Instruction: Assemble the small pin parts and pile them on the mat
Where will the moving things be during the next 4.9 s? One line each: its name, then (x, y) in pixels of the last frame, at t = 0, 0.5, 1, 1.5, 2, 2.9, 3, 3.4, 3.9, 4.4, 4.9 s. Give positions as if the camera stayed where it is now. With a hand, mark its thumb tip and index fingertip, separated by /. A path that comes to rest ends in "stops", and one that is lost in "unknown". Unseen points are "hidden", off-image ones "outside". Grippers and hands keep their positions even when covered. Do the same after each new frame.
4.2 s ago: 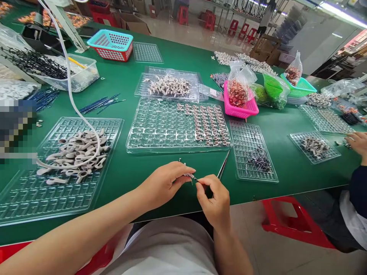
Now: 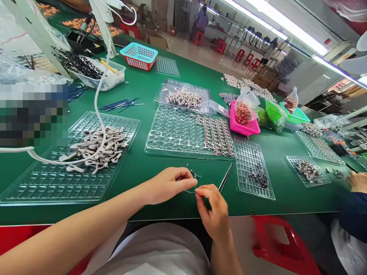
white earbud shell: hidden hidden hidden hidden hidden (195, 180) (194, 182) (191, 185) (196, 187) (197, 182) (198, 182)
small dark wired pin part: (193, 192) (197, 189) (198, 191) (199, 190) (201, 192) (204, 185) (203, 187) (185, 211) (196, 204) (206, 187) (204, 186)
left hand: (195, 182)/(191, 189) (199, 190)/(193, 195) (198, 189)/(191, 195) (199, 190)/(190, 190) (200, 196)/(193, 194) (194, 184)/(198, 180) (197, 181)/(198, 179) (200, 178)/(200, 181) (202, 186)/(201, 186) (201, 181)/(199, 181) (201, 182)/(199, 183)
right hand: (201, 196)/(196, 194) (200, 195)/(198, 191) (201, 195)/(201, 192) (204, 196)/(203, 195) (206, 196)/(204, 196) (209, 192)/(208, 192) (207, 195)/(206, 193) (191, 211)/(188, 210) (202, 205)/(201, 202) (210, 195)/(210, 192) (209, 194)/(208, 191)

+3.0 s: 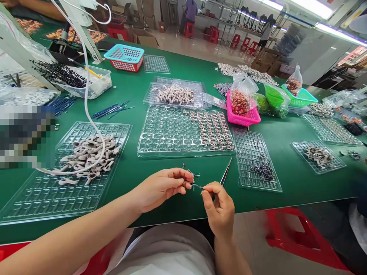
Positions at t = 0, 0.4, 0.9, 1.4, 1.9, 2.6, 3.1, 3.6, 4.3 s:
white earbud shell: (188, 183) (185, 187) (190, 189) (192, 183) (192, 183) (193, 187) (195, 190) (197, 193) (197, 194)
small dark wired pin part: (200, 187) (180, 214) (191, 206) (203, 187) (201, 186) (197, 189) hidden hidden hidden
left hand: (190, 181)/(192, 179) (193, 178)/(195, 181) (195, 187)/(196, 186) (195, 181)/(194, 182) (195, 182)/(194, 183) (192, 186)/(194, 186) (193, 188)/(196, 189) (194, 191)/(197, 193) (194, 193)/(198, 194)
right hand: (205, 194)/(203, 193) (187, 214)/(183, 214) (198, 207)/(196, 204) (208, 194)/(207, 191) (207, 193)/(205, 191) (201, 192)/(199, 193) (200, 194)/(197, 191) (200, 197)/(198, 194) (199, 200)/(199, 195)

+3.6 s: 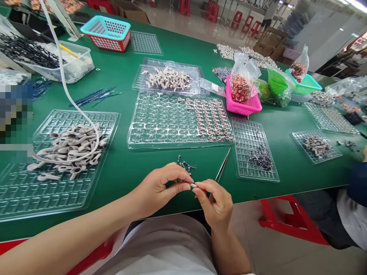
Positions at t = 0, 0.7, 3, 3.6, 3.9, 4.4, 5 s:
white earbud shell: hidden hidden hidden (184, 156) (181, 166) (177, 170) hidden
left hand: (190, 184)/(193, 186) (190, 186)/(195, 188) (184, 100)/(181, 95) (185, 154)/(187, 148) (184, 167)/(186, 167) (173, 171)/(182, 171) (184, 183)/(189, 186)

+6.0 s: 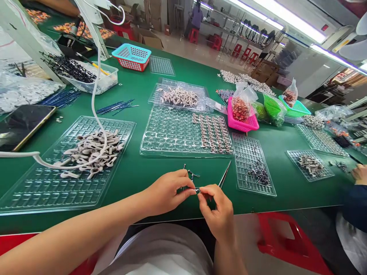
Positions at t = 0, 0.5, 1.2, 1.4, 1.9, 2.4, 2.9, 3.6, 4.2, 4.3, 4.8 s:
white earbud shell: hidden hidden hidden hidden hidden (188, 178) (193, 179) (191, 182) stops
small dark wired pin part: (197, 191) (196, 190) (199, 191) (200, 192) (200, 193) (202, 185) (202, 183) (199, 185) (197, 187) stops
left hand: (193, 191)/(194, 194) (197, 189)/(191, 195) (197, 190)/(190, 192) (198, 190)/(191, 193) (199, 194)/(190, 195) (193, 181)/(195, 179) (197, 181)/(196, 181) (195, 185)/(197, 181) (193, 183)/(196, 181) (193, 184)/(197, 180) (194, 186)/(197, 183)
right hand: (201, 196)/(199, 192) (201, 195)/(199, 194) (204, 196)/(203, 196) (205, 196)/(204, 196) (205, 196)/(204, 197) (208, 191)/(205, 191) (207, 190)/(204, 189) (204, 191)/(201, 192) (202, 191)/(200, 193) stops

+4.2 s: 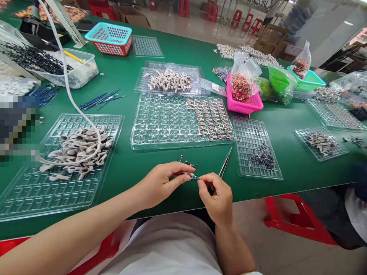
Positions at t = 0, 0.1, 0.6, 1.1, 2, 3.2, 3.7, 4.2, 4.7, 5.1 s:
white earbud shell: (190, 175) (189, 174) (190, 176) (193, 179) (194, 180) stops
left hand: (190, 175)/(194, 172) (190, 176)/(195, 171) (191, 178)/(195, 174) (191, 180)/(196, 178) (191, 183)/(198, 180) stops
right hand: (201, 182)/(199, 184) (201, 182)/(199, 184) (200, 183)/(198, 183) (200, 184)/(197, 181) (200, 185)/(198, 182) (199, 188)/(197, 184) stops

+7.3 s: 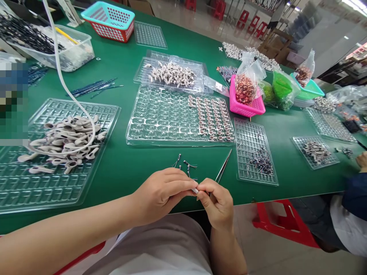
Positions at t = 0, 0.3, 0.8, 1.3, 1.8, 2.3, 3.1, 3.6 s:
right hand: (198, 193)/(195, 192) (198, 194)/(195, 194) (196, 199)/(196, 197) (200, 192)/(197, 191) (199, 193)/(200, 193) (199, 195)/(200, 196) stops

